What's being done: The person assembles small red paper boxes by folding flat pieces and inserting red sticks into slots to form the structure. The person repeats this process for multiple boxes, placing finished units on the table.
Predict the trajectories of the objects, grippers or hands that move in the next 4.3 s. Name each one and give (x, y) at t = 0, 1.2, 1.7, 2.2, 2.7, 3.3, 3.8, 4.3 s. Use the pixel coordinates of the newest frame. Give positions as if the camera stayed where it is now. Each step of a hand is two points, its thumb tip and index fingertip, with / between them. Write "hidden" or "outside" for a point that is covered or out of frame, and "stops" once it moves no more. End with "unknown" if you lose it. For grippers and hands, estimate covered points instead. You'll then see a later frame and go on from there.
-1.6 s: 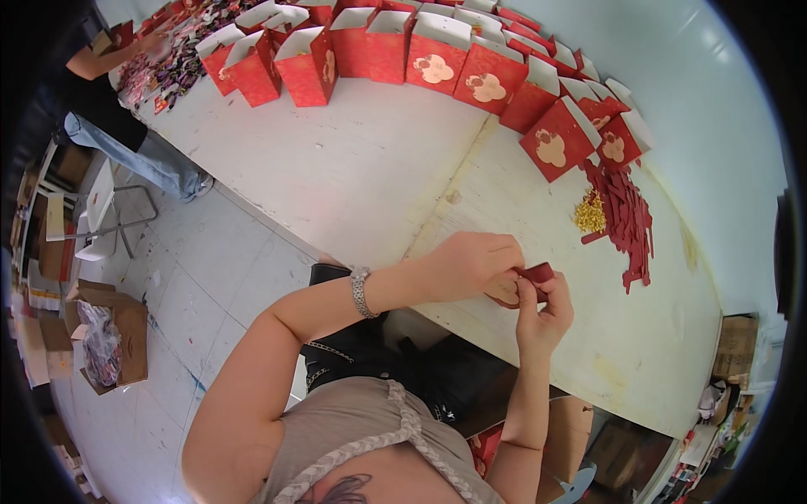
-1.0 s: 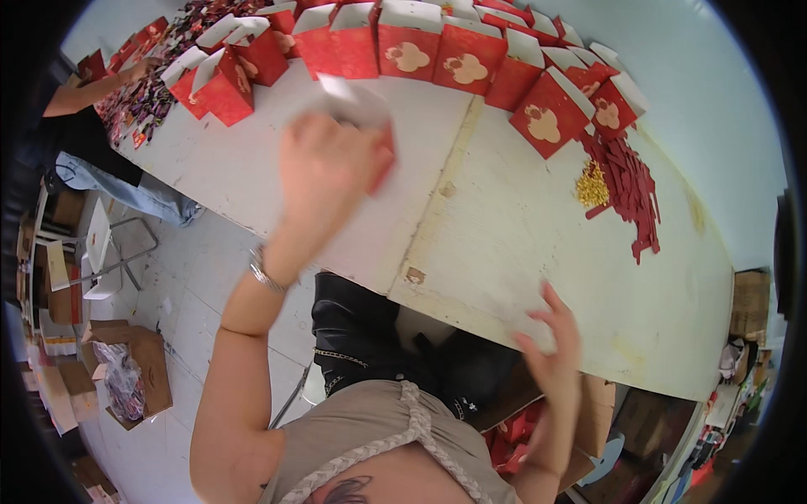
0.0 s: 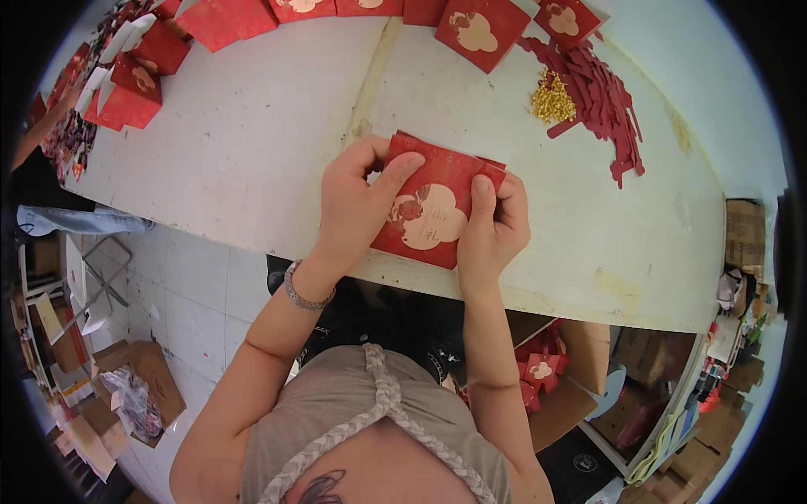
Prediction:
red paper gift box: (429, 205) (424, 224) (450, 221) (461, 154) (465, 158) (482, 189) (483, 182) (478, 183)
dark red handle strip: hidden hidden hidden hidden (609, 173) (571, 156) (497, 131) (483, 105)
left hand: (406, 157)/(401, 154) (414, 164)/(422, 163) (424, 159)/(437, 144) (413, 126)/(405, 109) (416, 114)/(406, 107) (465, 132)/(468, 128) (444, 156)/(451, 145) (440, 145)/(447, 137)
right hand: (470, 182)/(475, 182) (464, 193)/(461, 192) (489, 199)/(486, 179) (549, 177)/(541, 155) (615, 177)/(612, 167) (527, 162)/(525, 158) (566, 108)/(568, 102) (560, 124)/(563, 126)

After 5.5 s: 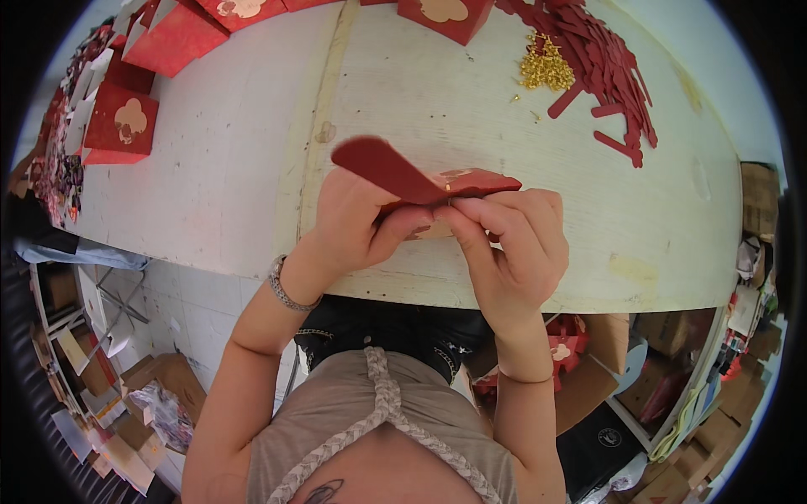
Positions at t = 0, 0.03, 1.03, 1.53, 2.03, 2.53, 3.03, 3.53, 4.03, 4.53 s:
red paper gift box: (464, 195) (464, 194) (435, 181) (432, 175) (438, 180) (429, 183) (426, 224) (435, 235) (430, 268) hidden
red paper gift box: (120, 123) (120, 123) (120, 123) (120, 123) (120, 123) (120, 123) (120, 123) (120, 123) (120, 123) (189, 125)
dark red handle strip: (388, 171) (396, 190) (397, 173) (395, 202) (398, 231) (400, 224) (430, 180) (449, 188) (490, 255) hidden
small gold fastener: (448, 189) (445, 186) (427, 189) hidden hidden hidden hidden hidden hidden hidden
left hand: (432, 208)/(433, 191) (430, 208)/(430, 190) (391, 141)/(419, 129) (398, 183)/(424, 167) (394, 228)/(431, 200) (391, 211)/(406, 192) (398, 193)/(411, 177) (415, 205)/(420, 190) (394, 234)/(381, 186) (232, 134)/(205, 122)
right hand: (441, 214)/(467, 207) (441, 213)/(468, 204) (417, 227)/(454, 211) (419, 227)/(458, 208) (426, 243)/(451, 216) (419, 230)/(450, 209) (420, 211)/(448, 206) (443, 204)/(448, 186) (492, 257)/(499, 254) (470, 322)/(488, 275)

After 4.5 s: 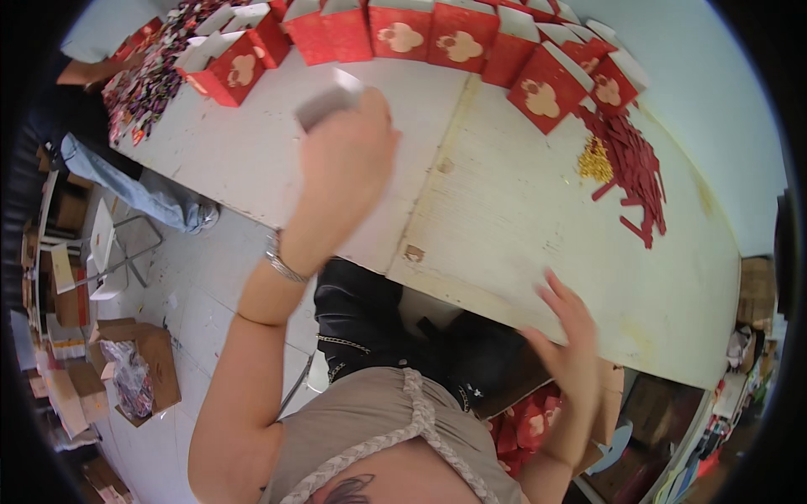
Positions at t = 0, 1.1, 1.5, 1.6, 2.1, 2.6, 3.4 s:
red paper gift box: (333, 107) (492, 235) (512, 215) (507, 216) (515, 220) (494, 228) (495, 232)
left hand: (394, 129)/(382, 109) (487, 189)/(478, 193) (487, 227)/(484, 188) (484, 242)/(478, 198) (489, 219)/(486, 195) (489, 184)/(479, 190) (496, 170)/(495, 148)
right hand: (522, 333)/(546, 292) (536, 215)/(536, 218) (525, 236)/(556, 215) (499, 253)/(527, 226) (525, 251)/(563, 225) (536, 210)/(541, 210) (538, 208)/(546, 190)

